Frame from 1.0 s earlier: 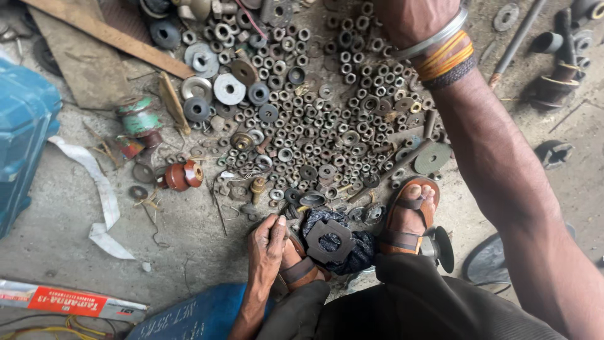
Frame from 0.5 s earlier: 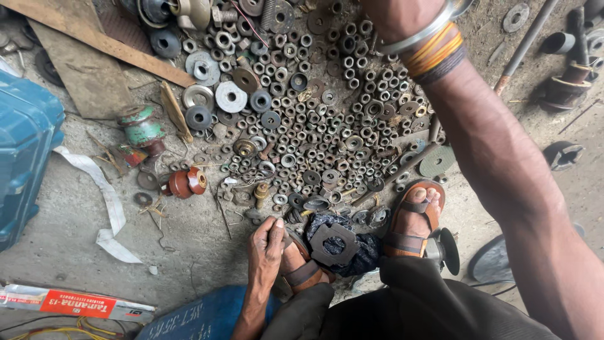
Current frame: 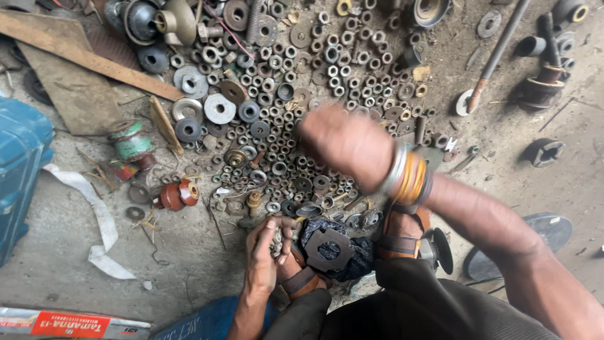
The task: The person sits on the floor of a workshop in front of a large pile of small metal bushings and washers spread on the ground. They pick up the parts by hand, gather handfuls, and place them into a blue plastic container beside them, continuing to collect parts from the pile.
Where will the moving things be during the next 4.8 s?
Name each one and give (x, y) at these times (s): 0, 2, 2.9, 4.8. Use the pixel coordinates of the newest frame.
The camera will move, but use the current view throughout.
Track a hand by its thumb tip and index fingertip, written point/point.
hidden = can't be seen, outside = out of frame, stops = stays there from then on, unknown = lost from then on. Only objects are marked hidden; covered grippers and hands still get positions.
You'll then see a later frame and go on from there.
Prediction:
handful of metal nuts: (277, 243) (266, 241) (244, 238) (380, 153)
left hand: (270, 221)/(290, 225) (254, 222)/(272, 228) (229, 223)/(248, 230) unknown
right hand: (314, 138)/(303, 124) (426, 30)/(428, 6) (352, 90)/(345, 84) (385, 120)/(376, 135)

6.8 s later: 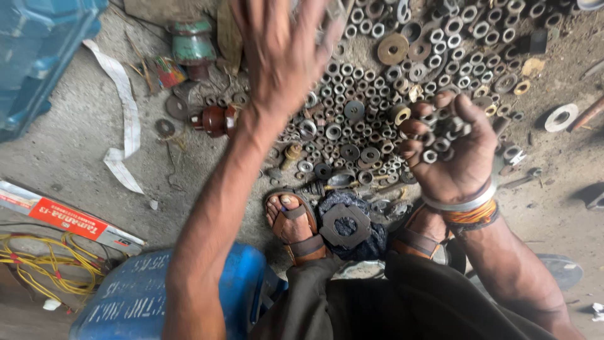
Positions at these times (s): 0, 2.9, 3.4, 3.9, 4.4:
handful of metal nuts: (442, 134) (417, 145) (437, 170) (419, 176) (436, 188)
right hand: (463, 97)/(444, 111) (436, 112)/(420, 127) (460, 129)/(441, 163) (427, 140)/(419, 173) (446, 163)/(433, 206)

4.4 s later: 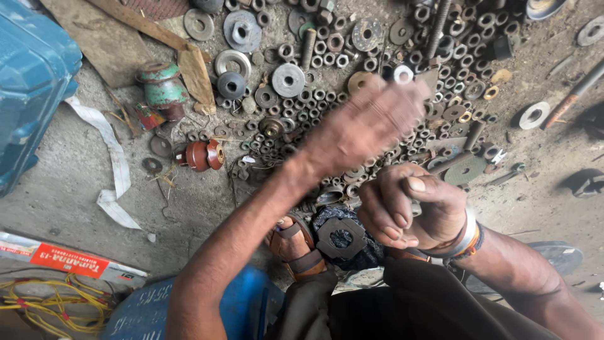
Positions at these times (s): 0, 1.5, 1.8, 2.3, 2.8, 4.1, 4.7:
handful of metal nuts: (413, 206) (422, 194) (421, 196) (442, 197) (456, 205) (465, 211) (465, 211)
red-brown ceramic insulator: (203, 155) (203, 155) (203, 155) (177, 173) (165, 169) stops
brass valve stem: (278, 177) (278, 177) (278, 177) (278, 177) (278, 177) (262, 170) (246, 178)
large silver washer: (288, 80) (288, 80) (274, 80) (268, 74) (268, 74) hidden hidden
left hand: (394, 132)/(414, 103) (402, 124)/(425, 79) (309, 92)/(284, 32) (270, 154)/(241, 122) (249, 162)/(210, 138) (257, 149)/(241, 127) (384, 186)/(407, 162)
right hand: (419, 182)/(413, 223) (435, 155)/(429, 193) (437, 156)/(430, 196) (455, 152)/(450, 192) (472, 165)/(468, 203) (483, 175)/(478, 214) (486, 172)/(480, 214)

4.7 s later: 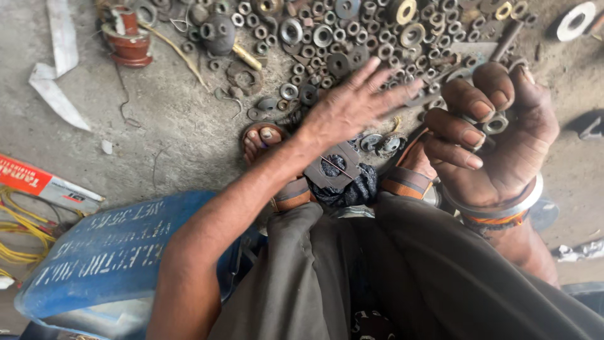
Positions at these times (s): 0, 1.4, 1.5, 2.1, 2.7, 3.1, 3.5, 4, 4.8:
handful of metal nuts: (493, 121) (503, 110) (498, 108) (510, 106) (514, 109) (510, 100) (382, 123) (346, 193) (342, 195)
right hand: (527, 71)/(512, 121) (535, 64)/(524, 112) (532, 61)/(520, 111) (547, 57)/(535, 107) (554, 59)/(537, 107) (547, 52)/(529, 94) (390, 95)/(378, 111) (325, 176)/(329, 195) (320, 178)/(324, 197)

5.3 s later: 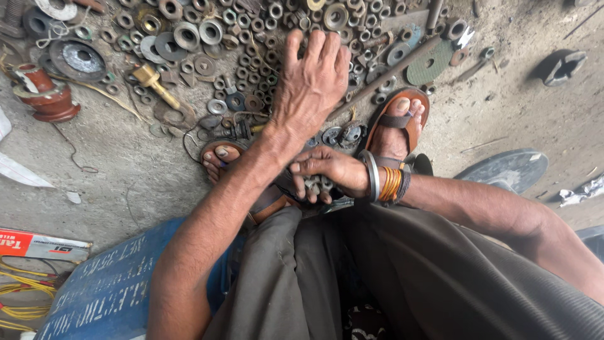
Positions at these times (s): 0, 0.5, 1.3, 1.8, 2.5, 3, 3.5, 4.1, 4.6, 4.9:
handful of metal nuts: (317, 185) (320, 157) (339, 176) (327, 162) (326, 186) (330, 184) (325, 173) (321, 169) (323, 172) (320, 169)
left hand: (331, 66)/(333, 47) (315, 113)/(307, 99) (307, 137)/(336, 139) (321, 143)/(348, 146) (338, 158)/(349, 175) (341, 160)/(354, 174) (333, 145)/(350, 160) (326, 136)/(347, 156) (328, 141)/(350, 161) (324, 136)/(345, 156)
right hand: (294, 167)/(299, 185) (310, 132)/(302, 145) (315, 179)/(310, 178) (314, 220)/(289, 208) (301, 134)/(264, 112) (342, 55)/(318, 34) (311, 80)/(304, 16) (294, 29)/outside (308, 96)/(288, 61) (299, 59)/outside

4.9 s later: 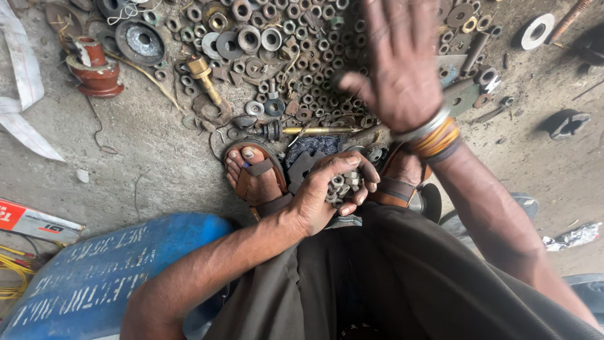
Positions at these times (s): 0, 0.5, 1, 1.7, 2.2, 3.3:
handful of metal nuts: (343, 187) (345, 189) (344, 192) (343, 186) (333, 173) (322, 161)
left hand: (353, 156)/(369, 179) (352, 160)/(368, 183) (351, 162)/(368, 183) (349, 158)/(372, 175) (336, 143)/(359, 155) (323, 134)/(339, 144)
right hand: (336, 82)/outside (368, 107)/(369, 63) (336, 201)/(313, 144) (390, 59)/(388, 46) (381, 62)/(388, 55) (349, 136)/(361, 85)

